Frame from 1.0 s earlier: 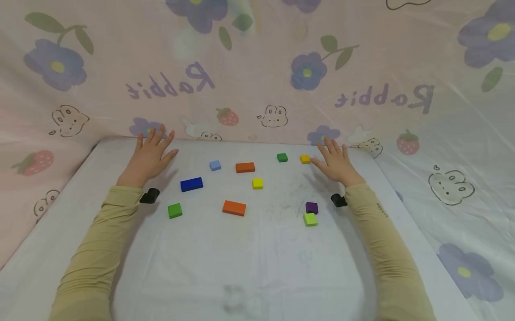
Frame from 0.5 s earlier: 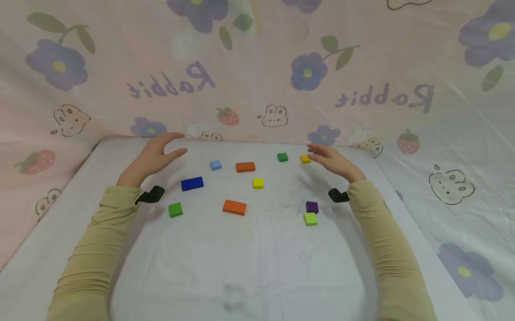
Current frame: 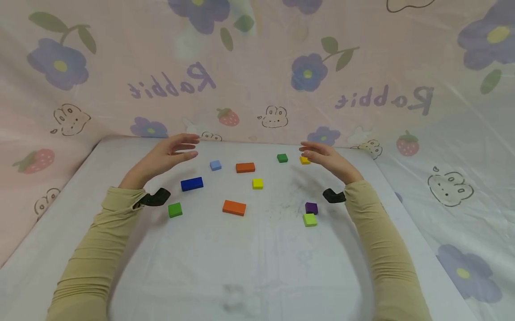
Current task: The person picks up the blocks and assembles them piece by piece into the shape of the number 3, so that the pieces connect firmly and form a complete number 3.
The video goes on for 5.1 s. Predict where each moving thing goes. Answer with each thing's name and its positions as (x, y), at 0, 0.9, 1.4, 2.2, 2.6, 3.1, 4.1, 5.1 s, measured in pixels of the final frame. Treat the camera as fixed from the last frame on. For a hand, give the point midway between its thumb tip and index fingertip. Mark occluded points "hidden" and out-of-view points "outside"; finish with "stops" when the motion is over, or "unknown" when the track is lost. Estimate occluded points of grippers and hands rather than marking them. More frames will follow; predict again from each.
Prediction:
orange rectangular block: (234, 208) (234, 208) (234, 208) (234, 208) (234, 208) (234, 208) (235, 208) (241, 192)
left hand: (198, 146) (217, 166) (229, 186) (235, 201) (237, 204) (236, 206) (236, 209) (243, 192)
right hand: (307, 149) (284, 160) (271, 169) (260, 178) (258, 182) (259, 183) (259, 185) (261, 187)

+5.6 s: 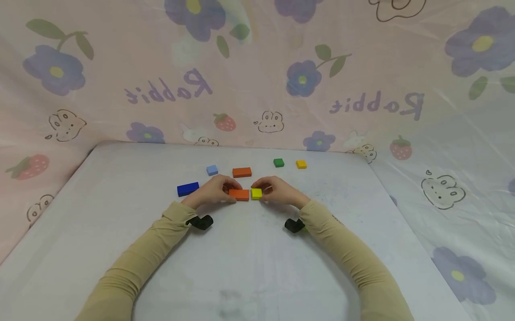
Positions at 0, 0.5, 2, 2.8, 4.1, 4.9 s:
right hand: (258, 194) (257, 194) (256, 196) (258, 194) (287, 169) (309, 159)

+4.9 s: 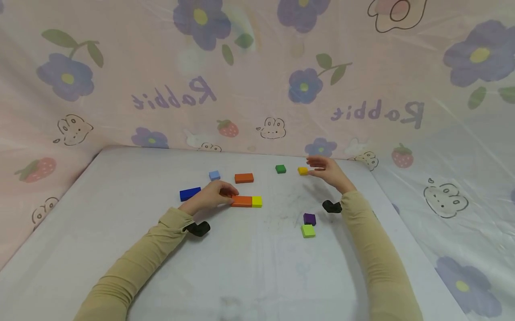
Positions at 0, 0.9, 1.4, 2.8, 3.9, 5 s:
golden yellow square block: (303, 170) (303, 170) (303, 170) (302, 171) (281, 172) (263, 188)
right hand: (311, 166) (308, 170) (307, 170) (306, 172) (284, 173) (265, 189)

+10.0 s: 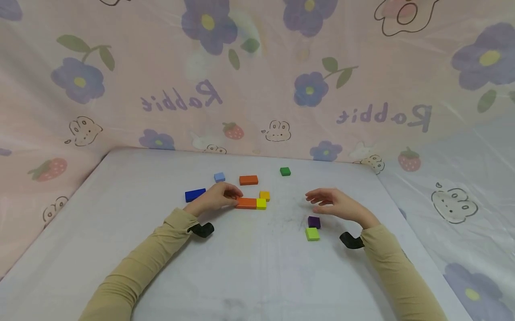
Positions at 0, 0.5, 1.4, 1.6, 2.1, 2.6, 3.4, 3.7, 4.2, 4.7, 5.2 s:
purple square block: (314, 222) (314, 222) (314, 222) (314, 221) (314, 221) (309, 213) (280, 208) (270, 211) (269, 214) stops
right hand: (313, 204) (316, 214) (317, 222) (316, 222) (315, 224) (311, 214) (281, 209) (272, 212) (270, 215) stops

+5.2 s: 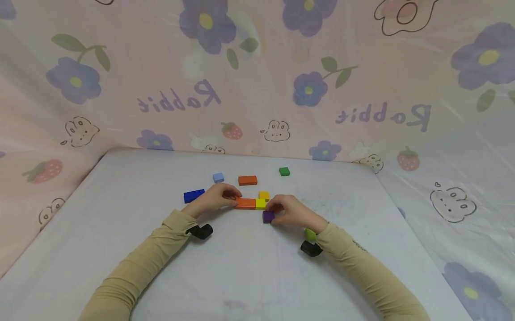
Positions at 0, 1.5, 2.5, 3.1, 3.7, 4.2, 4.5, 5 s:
right hand: (270, 218) (270, 215) (270, 213) (290, 206) (309, 223) (311, 233) stops

